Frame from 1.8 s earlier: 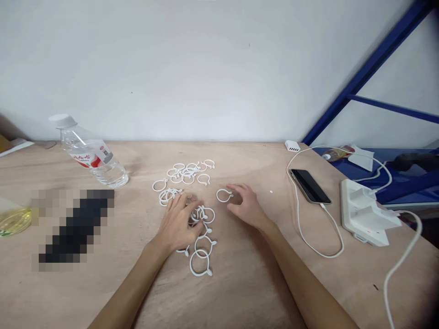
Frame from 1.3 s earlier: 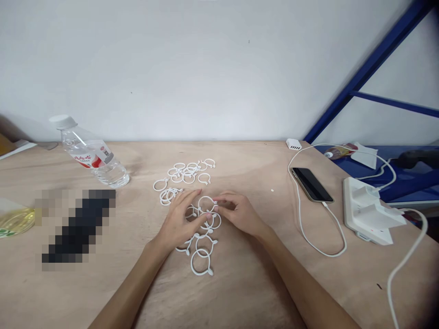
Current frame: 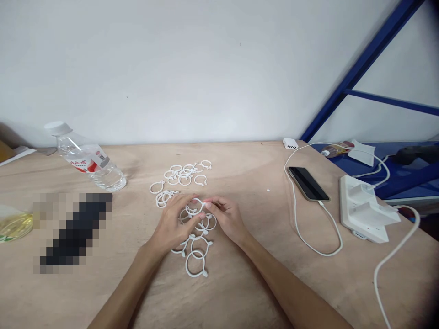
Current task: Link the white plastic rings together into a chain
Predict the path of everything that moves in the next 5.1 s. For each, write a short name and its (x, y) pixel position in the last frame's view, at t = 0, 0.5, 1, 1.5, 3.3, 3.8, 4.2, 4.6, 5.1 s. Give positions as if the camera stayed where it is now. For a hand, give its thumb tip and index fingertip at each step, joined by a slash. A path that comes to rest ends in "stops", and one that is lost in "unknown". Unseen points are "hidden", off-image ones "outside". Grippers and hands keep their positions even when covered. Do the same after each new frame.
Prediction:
white plastic ring: (195, 207) (185, 213) stops
white plastic ring: (163, 198) (163, 191) (162, 184) (157, 186) (155, 194) (151, 191) (149, 190) (146, 188) (144, 188)
white plastic ring: hidden hidden hidden hidden hidden hidden (166, 199) (166, 199) (158, 204)
left hand: (199, 210)/(198, 195) (178, 200)/(175, 188) (159, 178)/(160, 176) (157, 186)/(154, 180) (157, 187)/(152, 196) unknown
right hand: (206, 203)/(203, 203) (200, 215)/(195, 214) stops

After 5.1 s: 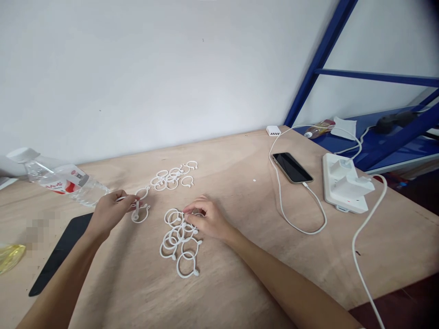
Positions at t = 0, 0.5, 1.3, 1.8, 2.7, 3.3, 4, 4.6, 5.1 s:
white plastic ring: (127, 199) (131, 200) (176, 203) (178, 210) (175, 221) (175, 221) hidden hidden hidden
white plastic ring: (139, 214) (131, 211) (131, 211) (131, 211) (129, 209) (133, 213) (164, 219) (174, 212) (180, 214)
white plastic ring: (141, 209) (136, 203) (136, 203) (136, 203) (136, 203) (140, 205) (185, 204) (197, 187) (194, 185)
left hand: (136, 197)/(133, 204) (137, 196)/(135, 201) (183, 210)/(182, 206) (183, 214)/(180, 201) (137, 208)/(130, 203) (142, 209)/(137, 204) (171, 218)/(172, 213) (176, 220)/(174, 204) (179, 221)/(184, 208)
right hand: (185, 216)/(181, 215) (185, 217)/(181, 215) (187, 205)/(184, 202) (187, 206)/(183, 208) (186, 213)/(181, 212) (185, 213)/(182, 210) (193, 200)/(190, 201) (197, 197)/(198, 192) (188, 206)/(185, 210)

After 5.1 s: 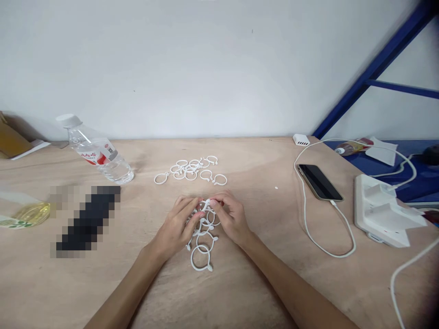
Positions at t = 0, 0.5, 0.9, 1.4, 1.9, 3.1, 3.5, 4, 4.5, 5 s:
white plastic ring: (220, 180) (220, 180) (222, 182) (203, 197) (194, 207) hidden hidden hidden hidden hidden
white plastic ring: (206, 175) (206, 175) (206, 175) (206, 175) (206, 175) (204, 177) (198, 189) (199, 207) stops
left hand: (200, 213)/(206, 202) (202, 213)/(204, 200) (191, 217)/(206, 208) (200, 212)/(195, 187) (199, 213)/(196, 203) (204, 183)/(208, 183) (202, 198)/(202, 196) (203, 209)/(205, 203) (206, 214)/(202, 213) (205, 215)/(204, 209)
right hand: (212, 200)/(208, 204) (215, 197)/(208, 196) (220, 196)/(217, 187) (208, 198)/(205, 199) (208, 200)/(204, 196) (211, 201)/(208, 203) (209, 201)/(212, 185) (207, 202)/(203, 201) (206, 204)/(200, 207) (206, 204)/(200, 206)

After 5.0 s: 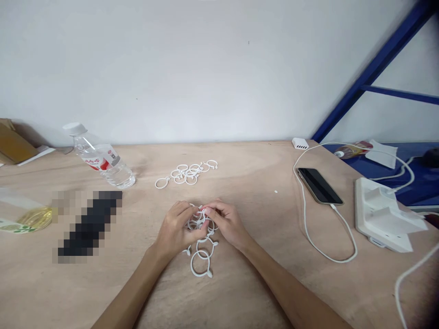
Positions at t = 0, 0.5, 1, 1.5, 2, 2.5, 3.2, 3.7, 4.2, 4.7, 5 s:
white plastic ring: (191, 179) (191, 179) (190, 178) (179, 175) (185, 182) (202, 201) (202, 209) hidden hidden hidden hidden
white plastic ring: (162, 183) (162, 183) (162, 183) (162, 183) (162, 183) (162, 183) (162, 183) (162, 183) (166, 201) (206, 196) (203, 203)
left hand: (204, 219)/(203, 214) (207, 216)/(206, 209) (195, 184)/(192, 183) (185, 180)/(184, 180) (192, 187)/(193, 184) (202, 210)/(202, 200) (198, 205)/(198, 200) (165, 186)/(163, 183) (163, 197)/(167, 194) (203, 191)/(206, 189) (200, 199)/(198, 202)
right hand: (205, 208)/(200, 211) (208, 205)/(203, 208) (203, 211)/(199, 210) (202, 212)/(201, 209) (207, 205)/(205, 198) (214, 198)/(209, 198) (213, 200)/(207, 206) (205, 209)/(200, 210) (206, 208)/(203, 206) (213, 199)/(208, 208) (208, 203)/(204, 201)

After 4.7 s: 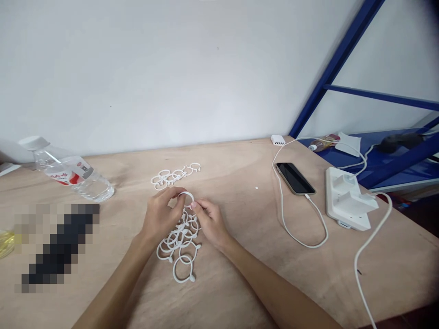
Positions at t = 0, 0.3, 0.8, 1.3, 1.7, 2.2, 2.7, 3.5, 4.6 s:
white plastic ring: (185, 199) (183, 207) (181, 211) (180, 213) (182, 213) hidden hidden hidden hidden
white plastic ring: hidden hidden hidden hidden (158, 185) (162, 180) (166, 181) (150, 186) (141, 200)
white plastic ring: hidden hidden hidden hidden hidden hidden hidden (156, 184) (154, 199)
left hand: (182, 195)/(185, 193) (178, 203)/(178, 206) (184, 216)/(181, 200) (184, 218)/(188, 203) (186, 217)/(186, 206) (170, 181)/(171, 181) (167, 185)/(168, 187) (148, 189)/(146, 190) (148, 201)/(146, 205)
right hand: (193, 202)/(189, 211) (188, 207)/(184, 205) (188, 209)/(183, 202) (188, 209)/(186, 212) (189, 207)/(186, 210) (188, 211)/(183, 208) (188, 211)/(184, 208) (186, 211)/(184, 209) (187, 212)/(184, 213)

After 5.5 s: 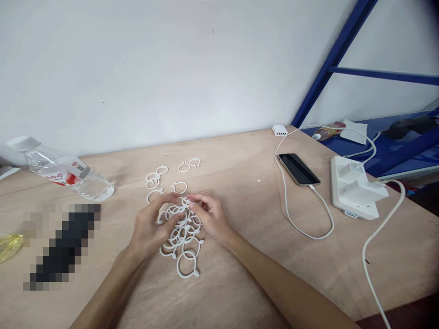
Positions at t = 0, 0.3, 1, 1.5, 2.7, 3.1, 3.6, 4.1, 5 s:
white plastic ring: (154, 196) (154, 196) (154, 197) (174, 204) hidden hidden hidden hidden hidden
white plastic ring: (180, 187) (180, 187) (180, 187) (180, 187) (182, 188) (179, 190) (185, 200) stops
left hand: (181, 213)/(176, 202) (184, 215)/(174, 207) (163, 198)/(158, 194) (177, 209)/(174, 193) (192, 190)/(181, 194) (186, 196)/(182, 187) (186, 212)/(174, 202) (185, 211)/(177, 204) (188, 211)/(184, 199)
right hand: (190, 203)/(185, 198) (189, 203)/(186, 205) (183, 220)/(177, 222) (189, 204)/(186, 197) (183, 211)/(182, 213) (195, 198)/(192, 192) (194, 197)/(190, 197) (193, 196)/(192, 198) (193, 197)/(187, 197)

